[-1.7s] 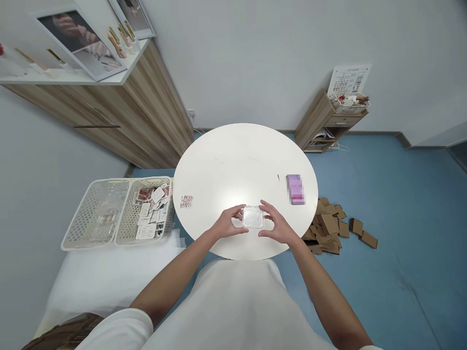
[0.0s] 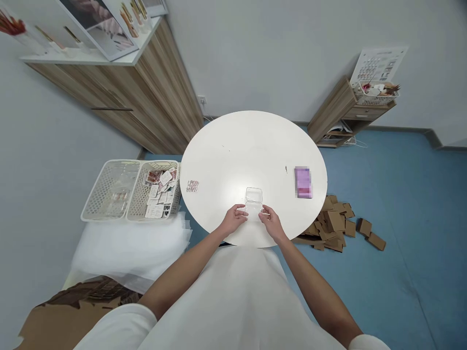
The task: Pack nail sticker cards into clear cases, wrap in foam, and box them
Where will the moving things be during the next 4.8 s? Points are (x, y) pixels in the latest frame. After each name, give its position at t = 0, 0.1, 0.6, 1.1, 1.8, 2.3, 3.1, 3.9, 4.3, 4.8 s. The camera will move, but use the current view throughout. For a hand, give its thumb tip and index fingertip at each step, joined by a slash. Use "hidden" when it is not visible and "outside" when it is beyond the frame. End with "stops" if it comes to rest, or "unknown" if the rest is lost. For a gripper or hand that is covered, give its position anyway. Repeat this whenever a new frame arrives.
clear hinged plastic case: (253, 202) (254, 204) (252, 204) (254, 196) stops
pink nail sticker card: (193, 186) (193, 186) (193, 186) (193, 186) (193, 186) (193, 186) (195, 187) (209, 195) (239, 203) (253, 202)
left hand: (247, 219)/(245, 208) (247, 220)/(245, 210) (246, 221)/(244, 210) (248, 215)/(247, 204) (246, 216)/(243, 204) (207, 207)/(210, 201) (188, 194)/(193, 186) (205, 201)/(208, 186) (233, 210)/(237, 195) (247, 211)/(250, 197)
right hand: (261, 213)/(263, 205) (259, 217)/(262, 207) (257, 218)/(261, 209) (257, 213)/(258, 206) (257, 215)/(263, 201) (231, 202)/(238, 188) (200, 195)/(202, 183) (215, 203)/(218, 187) (244, 211)/(247, 196) (257, 212)/(258, 197)

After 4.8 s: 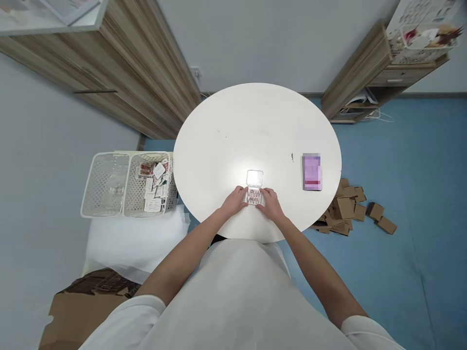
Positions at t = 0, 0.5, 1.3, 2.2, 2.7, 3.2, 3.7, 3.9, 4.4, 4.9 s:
clear hinged plastic case: (255, 185) (255, 185) (251, 189) (225, 204) (220, 217) (224, 215) (241, 217) (244, 217) (232, 210) (193, 190)
pink nail sticker card: (253, 196) (254, 194) (251, 198) (223, 213) (219, 221) (225, 216) (241, 218) (244, 218) (233, 211) (194, 191)
left hand: (247, 205)/(250, 189) (247, 203)/(251, 187) (244, 201)/(244, 197) (214, 214)/(217, 207) (212, 216)/(215, 209) (215, 215)/(218, 208) (232, 226)/(237, 215) (238, 225)/(242, 222) (226, 218)/(224, 205) (193, 197)/(191, 188)
right hand: (258, 206)/(259, 190) (258, 204)/(259, 188) (256, 204)/(258, 192) (232, 203)/(234, 196) (231, 212)/(233, 207) (235, 226)/(241, 216) (250, 225)/(256, 219) (252, 223)/(258, 217) (241, 217)/(247, 210) (200, 197)/(206, 188)

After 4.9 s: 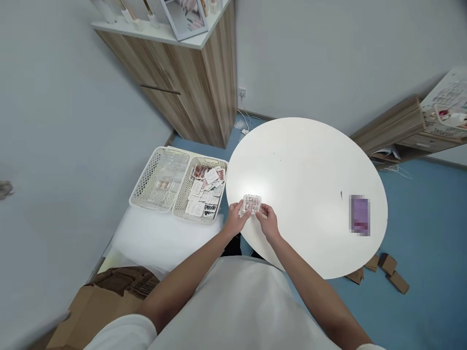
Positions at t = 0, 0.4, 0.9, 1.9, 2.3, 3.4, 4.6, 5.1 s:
clear hinged plastic case: (252, 204) (242, 190) (242, 186) stops
pink nail sticker card: (252, 205) (242, 191) (242, 188) stops
white foam wrapping sheet: (166, 241) (166, 241) (166, 241) (166, 241) (166, 241) (163, 239) (170, 249) (222, 237)
left hand: (249, 211)/(243, 201) (242, 197)/(235, 188) (241, 196)/(235, 184) (246, 225)/(239, 213) (229, 240)/(226, 230) (198, 256)/(189, 249) (191, 248)/(175, 249) (229, 230)/(212, 225)
right hand: (257, 213)/(260, 205) (246, 200)/(250, 192) (244, 197)/(249, 187) (259, 227)/(261, 211) (245, 237)/(242, 228) (200, 241)/(195, 231) (195, 242)/(190, 232) (263, 233)/(254, 220)

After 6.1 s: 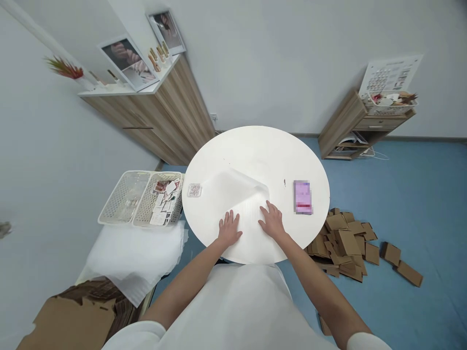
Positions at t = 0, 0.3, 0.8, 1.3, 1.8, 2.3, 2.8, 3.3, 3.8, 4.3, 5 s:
clear hinged plastic case: (195, 191) (195, 191) (195, 191) (195, 191) (195, 191) (195, 191) (215, 197) (247, 216) (246, 220) stops
pink nail sticker card: (195, 191) (195, 191) (195, 191) (195, 191) (195, 191) (195, 191) (213, 197) (245, 218) hidden hidden hidden
left hand: (242, 232)/(239, 216) (240, 233)/(238, 216) (239, 228)/(238, 212) (228, 238)/(235, 225) (223, 237)/(227, 222) (192, 203)/(188, 193) (206, 213)/(208, 199) (235, 230)/(240, 217) (233, 245)/(235, 230) (233, 244)/(234, 233) (220, 243)/(225, 242)
right hand: (261, 222)/(261, 209) (249, 208)/(244, 196) (265, 200)/(273, 186) (255, 237)/(254, 225) (245, 231)/(247, 220) (199, 202)/(204, 192) (216, 212)/(220, 198) (253, 234)/(251, 221) (252, 253)/(250, 239) (256, 237)/(254, 239) (260, 249)/(257, 247)

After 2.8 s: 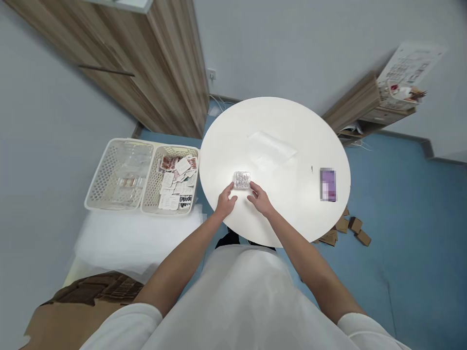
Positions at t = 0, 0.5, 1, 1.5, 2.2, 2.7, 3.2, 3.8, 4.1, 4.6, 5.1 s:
clear hinged plastic case: (242, 180) (273, 200) (269, 204) (269, 204) (269, 204) hidden hidden hidden hidden hidden hidden
pink nail sticker card: (242, 180) (275, 204) hidden hidden hidden hidden hidden hidden hidden hidden hidden
left hand: (235, 197)/(233, 182) (267, 216)/(269, 202) (265, 230)/(265, 216) (264, 228)/(264, 218) (253, 228)/(255, 227) (253, 209)/(252, 206) (258, 214)/(267, 210) (266, 232)/(268, 221) (270, 229)/(269, 222) (259, 211)/(257, 209) (250, 207)/(248, 203)
right hand: (248, 197)/(249, 182) (283, 220)/(280, 206) (282, 236)/(279, 223) (288, 222)/(284, 224) (292, 233)/(287, 231) (293, 219)/(291, 223) (287, 221)/(280, 212) (277, 233)/(276, 223) (279, 231)/(278, 225) (280, 209)/(278, 209) (284, 207)/(282, 201)

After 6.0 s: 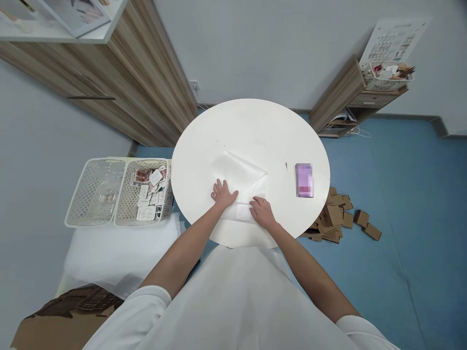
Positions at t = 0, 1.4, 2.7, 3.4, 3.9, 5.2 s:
white foam wrapping sheet: (241, 189) (242, 185) (240, 196) (242, 195) (243, 206) (243, 211)
left hand: (237, 191)/(225, 180) (242, 211)/(242, 202) (228, 211)/(226, 213) (236, 219)/(238, 206) (236, 227)/(240, 215) (225, 211)/(219, 203)
right hand: (252, 209)/(249, 204) (252, 210)/(249, 206) (250, 211)/(252, 205) (249, 218)/(248, 209) (249, 228)/(249, 216) (266, 219)/(267, 208)

